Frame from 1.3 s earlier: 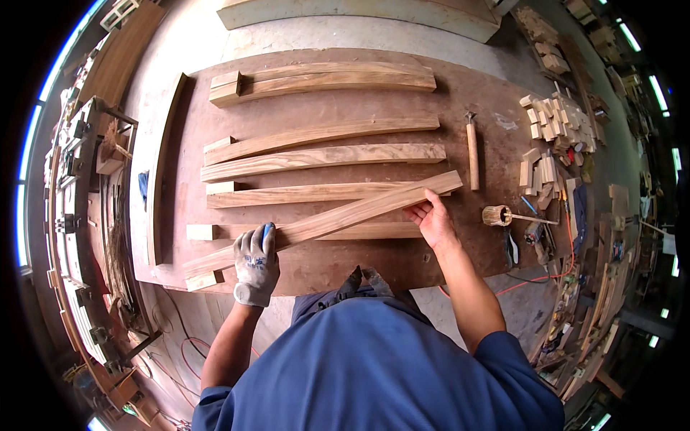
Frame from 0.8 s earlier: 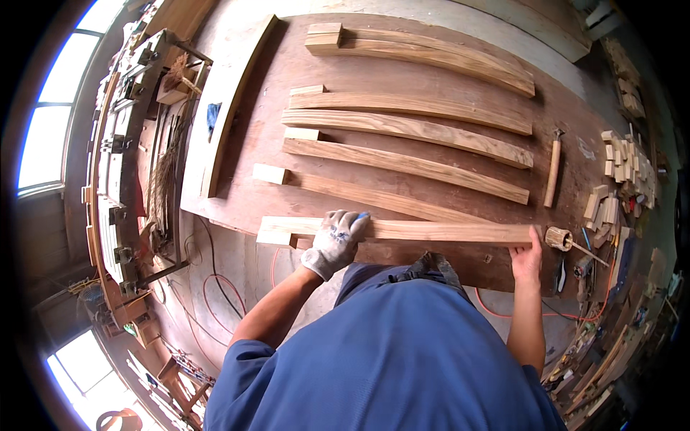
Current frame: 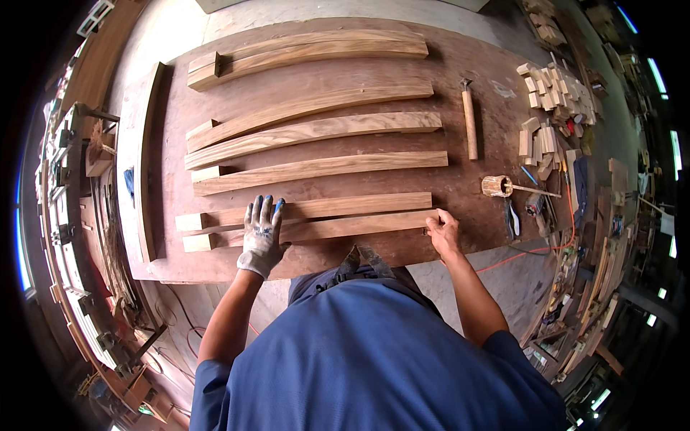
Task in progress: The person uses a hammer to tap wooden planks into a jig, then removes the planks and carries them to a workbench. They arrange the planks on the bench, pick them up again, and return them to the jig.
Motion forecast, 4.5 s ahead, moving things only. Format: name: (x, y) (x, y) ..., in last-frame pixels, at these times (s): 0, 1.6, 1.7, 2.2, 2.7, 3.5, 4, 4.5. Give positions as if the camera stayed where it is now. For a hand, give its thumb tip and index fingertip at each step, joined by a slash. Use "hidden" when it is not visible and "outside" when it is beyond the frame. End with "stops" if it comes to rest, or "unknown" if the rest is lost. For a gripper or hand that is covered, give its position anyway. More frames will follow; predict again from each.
curved wooden plank with end block: (318, 230) (314, 91) (313, 91) (305, 83) stops
curved wooden plank with end block: (313, 208) (309, 79) (308, 79) (305, 71) stops
curved wooden plank with end block: (310, 105) (310, 105) (310, 105) (310, 105) (310, 105) (320, 199) (311, 196) (309, 163)
curved wooden plank with end block: (315, 129) (315, 129) (315, 129) (315, 129) (315, 129) (319, 224) (315, 236) (315, 236)
left hand: (286, 242)/(281, 201) (293, 93)/(298, 63) (292, 92)/(298, 64) (285, 79)/(295, 57) (308, 118)/(293, 93) (307, 214)/(292, 196) (308, 203)/(304, 185) (300, 175)/(293, 152)
right hand: (428, 218)/(433, 209) (429, 85)/(437, 79) (428, 86)/(435, 80) (419, 89)/(430, 81) (404, 117)/(426, 105) (416, 211)/(431, 203) (429, 188)/(434, 162) (423, 175)/(434, 155)

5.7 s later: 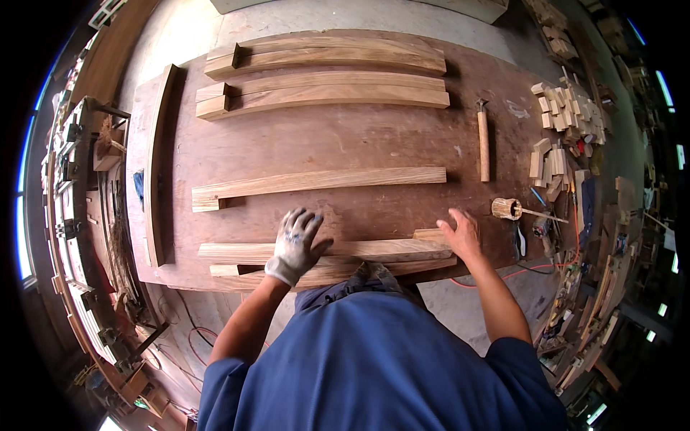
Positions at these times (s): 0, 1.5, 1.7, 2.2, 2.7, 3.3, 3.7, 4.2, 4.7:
curved wooden plank with end block: (329, 250) (340, 226) (340, 224) (344, 182) (260, 192) (304, 222) (319, 219) (318, 218) (313, 216)
left hand: (329, 242)/(320, 217) (315, 246)/(305, 215) (319, 240)/(312, 208) (330, 191)/(327, 159) (273, 214)/(295, 174) (287, 224)/(289, 222) (291, 222)/(294, 226) (297, 217)/(301, 223) (296, 224)/(299, 224)
right hand: (441, 226)/(450, 206) (454, 234)/(467, 194) (457, 233)/(470, 190) (483, 189)/(484, 163) (418, 234)/(431, 205) (432, 228)/(434, 208) (431, 222)/(436, 201) (441, 222)/(443, 196) (435, 223)/(438, 208)

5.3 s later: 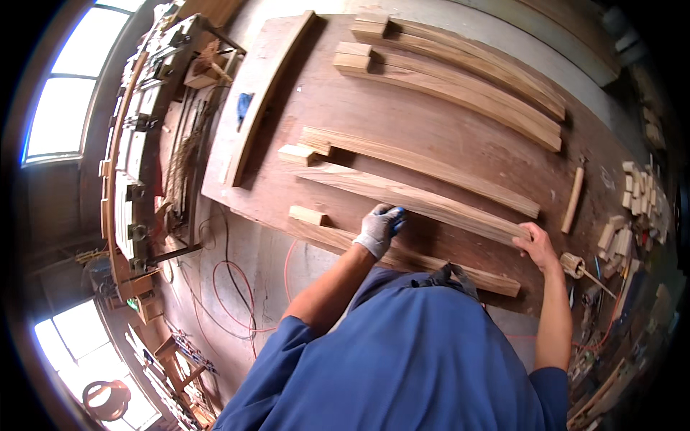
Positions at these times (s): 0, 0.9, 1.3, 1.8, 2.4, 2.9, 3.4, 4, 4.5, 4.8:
curved wooden plank with end block: (423, 165) (423, 165) (420, 166) (413, 163) (418, 165) (430, 131) (440, 119) (443, 112) stops
curved wooden plank with end block: (408, 197) (404, 201) (401, 206) (396, 204) (412, 177) (426, 143) (433, 132) (437, 125) stops
curved wooden plank with end block: (403, 258) (403, 258) (403, 258) (403, 258) (403, 258) (403, 258) (403, 258) (406, 260) (419, 211) (415, 203)
left hand: (397, 209)/(397, 207) (391, 207)/(390, 208) (391, 207)/(392, 211) (396, 203)/(396, 210) (409, 184)/(408, 193) (419, 145)/(418, 153) (430, 138)/(430, 145) (380, 265)/(386, 237) (397, 215)/(402, 198) (385, 193)/(384, 172)
right hand: (514, 240)/(517, 231) (509, 246)/(518, 232) (509, 217)/(522, 198) (496, 211)/(511, 209) (476, 226)/(495, 186) (494, 180)/(503, 146) (492, 163)/(509, 133) (501, 185)/(513, 173) (513, 263)/(530, 251) (509, 257)/(530, 243)

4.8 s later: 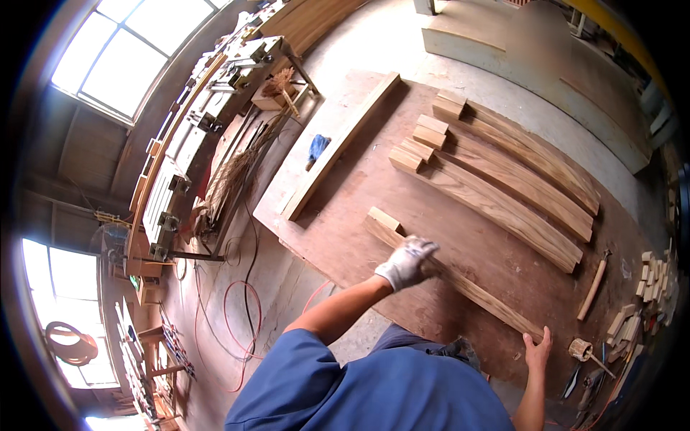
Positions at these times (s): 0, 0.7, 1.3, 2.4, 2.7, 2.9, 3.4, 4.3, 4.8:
curved wooden plank with end block: (453, 278) (444, 281) (447, 285) (434, 279) (445, 287) (446, 287) (443, 276) (448, 266) (448, 266)
curved wooden plank with end block: (337, 143) (342, 140) (342, 142) (326, 176) (324, 178) (336, 170) (379, 173) (511, 292) (473, 306)
left hand: (432, 265)/(436, 246) (331, 182)/(312, 169) (317, 184)/(310, 180) (325, 213)/(330, 214) (327, 227)/(324, 225) (337, 224)/(334, 219) (373, 237)/(368, 228) (455, 314)/(460, 281) (473, 324)/(480, 300)
right hand: (526, 337)/(547, 326) (521, 336)/(530, 318) (523, 338)/(533, 322) (508, 329)/(522, 309) (522, 343)/(545, 328) (522, 337)/(549, 323) (524, 319)/(534, 307) (555, 283)/(538, 282) (571, 322)/(561, 314)

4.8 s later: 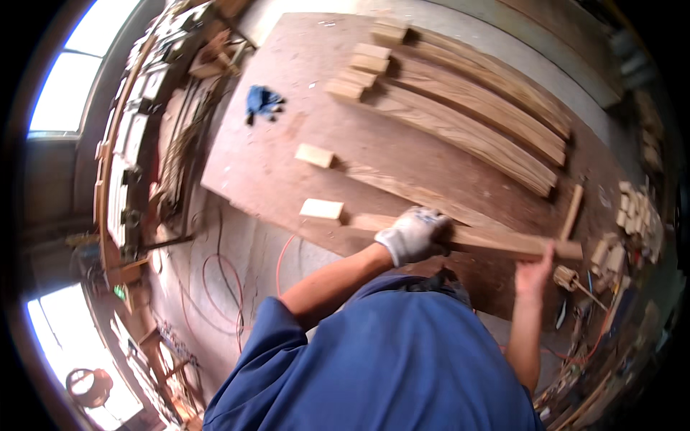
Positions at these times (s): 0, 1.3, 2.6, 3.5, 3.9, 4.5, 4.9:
curved wooden plank with end block: (408, 192) (408, 192) (435, 161) (437, 153) (437, 153) (437, 153) hidden
curved wooden plank with end block: (442, 234) (420, 218) (431, 173) (432, 165) (432, 165) (432, 165) hidden
left hand: (446, 254)/(448, 227) (381, 217)/(394, 196) (419, 163)/(436, 142) (382, 249)/(380, 225) (356, 295)/(341, 286) (383, 365)/(382, 363) (379, 388)/(382, 385)
right hand: (551, 245)/(538, 237) (516, 253)/(519, 257) (517, 231)/(539, 199) (455, 272)/(483, 249) (458, 274)/(479, 246) (449, 287)/(455, 262) (369, 345)/(370, 330)

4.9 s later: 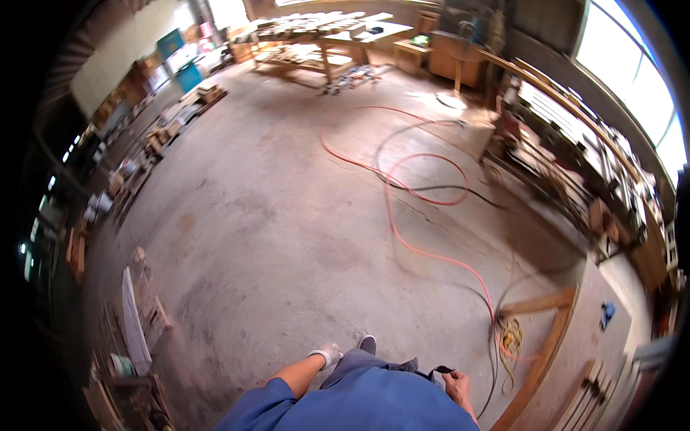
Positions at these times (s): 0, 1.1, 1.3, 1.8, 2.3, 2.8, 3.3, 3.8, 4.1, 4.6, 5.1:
left hand: (342, 358)/(338, 357) (314, 289)/(317, 293) (299, 266)/(302, 270) (253, 189)/(253, 189) (263, 157)/(264, 160) (241, 129)/(241, 131) (255, 110)/(256, 111) (258, 95)/(259, 96) (250, 97)/(250, 99) (244, 91)/(245, 92) (245, 81)/(245, 82)
right hand: (444, 376)/(451, 375) (341, 179)/(346, 184) (348, 186)/(357, 192) (354, 177)/(356, 181) (304, 101)/(307, 106) (306, 117)/(307, 121) (303, 99)/(305, 102) (285, 74)/(288, 77) (289, 81)/(292, 83) (270, 65)/(273, 67) (252, 54)/(254, 57)

